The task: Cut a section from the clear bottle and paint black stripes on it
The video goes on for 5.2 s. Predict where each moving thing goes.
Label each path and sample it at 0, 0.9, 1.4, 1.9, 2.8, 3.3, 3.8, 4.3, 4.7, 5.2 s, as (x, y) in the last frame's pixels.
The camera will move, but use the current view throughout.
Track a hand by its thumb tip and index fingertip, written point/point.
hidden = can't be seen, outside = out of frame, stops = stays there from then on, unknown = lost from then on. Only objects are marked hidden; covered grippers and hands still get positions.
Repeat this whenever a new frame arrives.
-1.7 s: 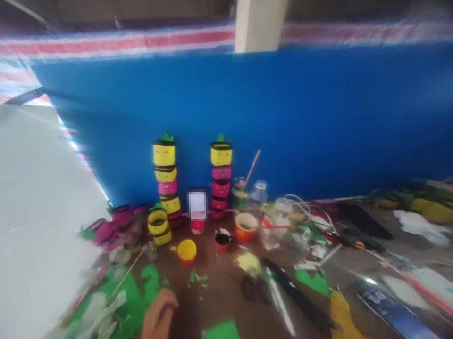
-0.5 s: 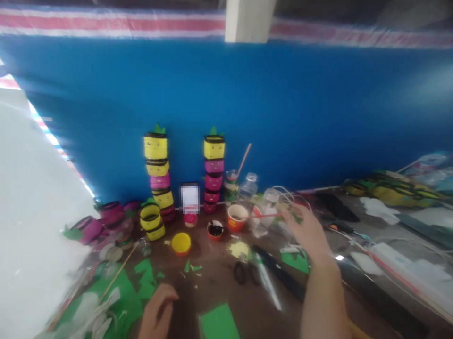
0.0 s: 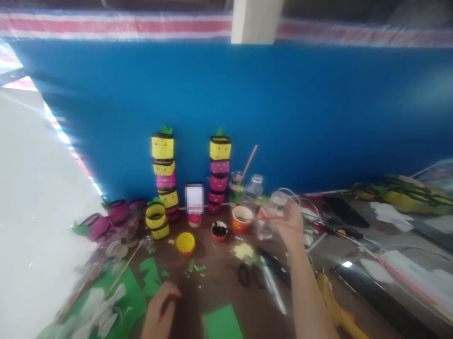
clear plastic bottle with green neck band: (271, 216) (374, 214) (333, 218) (296, 204) (217, 190) (247, 240) (219, 264) (215, 265) (213, 266) (217, 272)
white and red bottle label: (263, 220) (347, 205) (305, 219) (262, 202) (206, 213) (223, 228) (207, 268) (205, 269) (203, 271) (207, 274)
green sheet in clear sleeve: (223, 325) (223, 325) (223, 325) (223, 325) (223, 325) (223, 325) (223, 325) (232, 334) (239, 333) (239, 333)
left hand: (174, 293)/(178, 301) (177, 294)/(180, 301) (257, 252)/(243, 214) (254, 232)/(241, 203) (237, 213)/(245, 217) (203, 252)/(198, 221) (196, 303)/(180, 265) (196, 298)/(183, 269) (193, 298)/(177, 263) (197, 300)/(189, 267)
right hand: (270, 209)/(286, 200) (394, 225)/(435, 229) (353, 217)/(366, 230) (357, 225)/(353, 215) (346, 228)/(358, 221) unknown

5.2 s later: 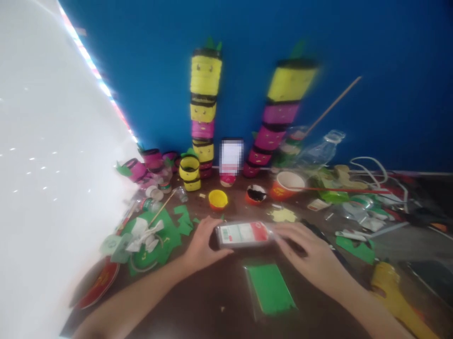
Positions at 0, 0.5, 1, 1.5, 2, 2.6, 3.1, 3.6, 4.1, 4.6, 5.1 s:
clear plastic bottle with green neck band: (255, 234) (251, 234) (253, 234) (257, 232) (256, 231) (256, 231) (256, 231) (238, 235) (237, 237) (234, 237) (241, 237)
white and red bottle label: (243, 233) (242, 233) (244, 235) (229, 237) (230, 237) (229, 236) (228, 236) (227, 235) (230, 236) (228, 236) (232, 236)
right hand: (279, 239)/(272, 234) (262, 218)/(255, 218) (265, 224)/(257, 229) (231, 228)/(220, 234) (229, 227)/(219, 233) (229, 226)/(221, 234) (228, 226)/(222, 233) (227, 228)/(223, 237) (224, 222)/(219, 229) (228, 225)/(220, 228) (221, 222)/(221, 225)

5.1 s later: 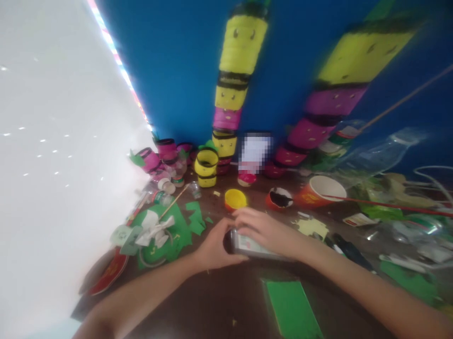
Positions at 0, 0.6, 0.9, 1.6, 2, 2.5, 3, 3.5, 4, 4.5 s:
clear plastic bottle with green neck band: (262, 248) (259, 248) (262, 247) (265, 249) (267, 250) (267, 251) (284, 244) (283, 243) (288, 242) (280, 239)
white and red bottle label: (251, 245) (249, 245) (252, 243) (258, 247) (258, 248) (263, 250) (241, 239) (244, 242) (245, 239) (273, 231)
right hand: (240, 228)/(239, 231) (239, 228)/(240, 235) (243, 230)/(241, 231) (239, 228)/(239, 236) (241, 233)/(238, 233) (238, 231)/(242, 239) (232, 229)/(244, 236) (244, 232)/(249, 246) (239, 233)/(253, 237) (244, 230)/(246, 242)

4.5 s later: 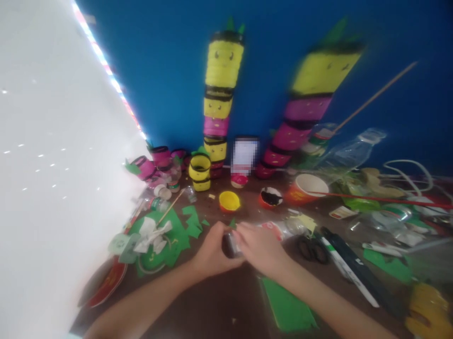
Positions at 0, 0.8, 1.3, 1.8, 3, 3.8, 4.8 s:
clear plastic bottle with green neck band: (269, 234) (275, 249) (273, 245) (286, 249) (286, 249) (286, 249) (280, 231)
white and red bottle label: (265, 229) (294, 248) (319, 260) (351, 274) (269, 284) (260, 242) (268, 231)
left hand: (242, 258)/(232, 236) (246, 266)/(237, 237) (241, 261)/(232, 234) (241, 265)/(230, 218) (238, 294)/(248, 302) (239, 258)/(238, 255) (254, 229)/(259, 222)
right hand: (238, 230)/(240, 241) (312, 239)/(318, 255) unknown

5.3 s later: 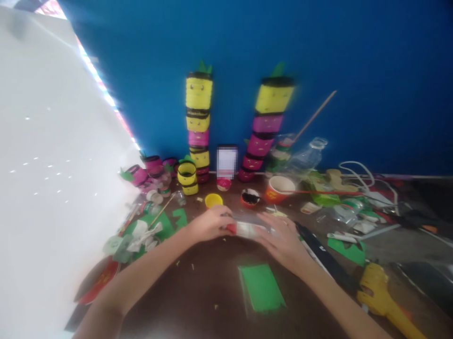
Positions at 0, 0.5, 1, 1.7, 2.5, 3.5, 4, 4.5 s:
clear plastic bottle with green neck band: (252, 226) (252, 234) (253, 231) (246, 226) (247, 226) (244, 226) (238, 224) (241, 227)
white and red bottle label: (243, 229) (240, 236) (229, 238) (243, 230) (239, 233) (227, 245) (200, 295) (238, 246)
left hand: (234, 235)/(235, 227) (226, 241)/(227, 230) (226, 251)/(227, 224) (227, 248)/(225, 223) (227, 247)/(225, 221) (226, 245)/(228, 223) (230, 245)/(225, 217) (227, 242)/(225, 219)
right hand: (260, 235)/(255, 229) (262, 235)/(254, 230) (220, 242)/(230, 243) (232, 240)/(230, 246) (256, 227)/(255, 229) (213, 264)/(208, 266) (208, 309)/(200, 315) (242, 242)/(243, 240)

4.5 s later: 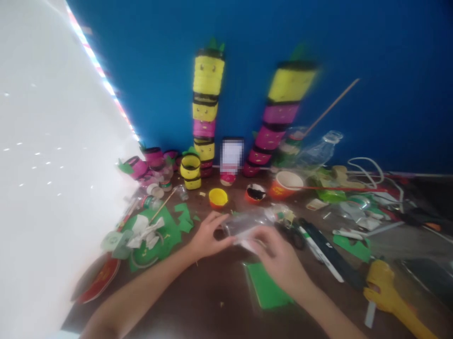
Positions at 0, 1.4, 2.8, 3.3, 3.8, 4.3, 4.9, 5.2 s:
clear plastic bottle with green neck band: (253, 224) (255, 219) (251, 218) (251, 218) (250, 218) (251, 216) stops
white and red bottle label: (246, 244) (228, 224) (257, 211) (258, 211) (263, 214) (229, 226) (224, 232) (221, 235)
left hand: (234, 239)/(231, 215) (235, 244)/(226, 219) stops
right hand: (251, 240)/(251, 237) (236, 227)/(227, 226) (267, 211)/(259, 212) (260, 215)/(255, 217) (264, 222)/(255, 221) (235, 233)/(227, 236) (221, 231)/(220, 239) (224, 229)/(221, 239)

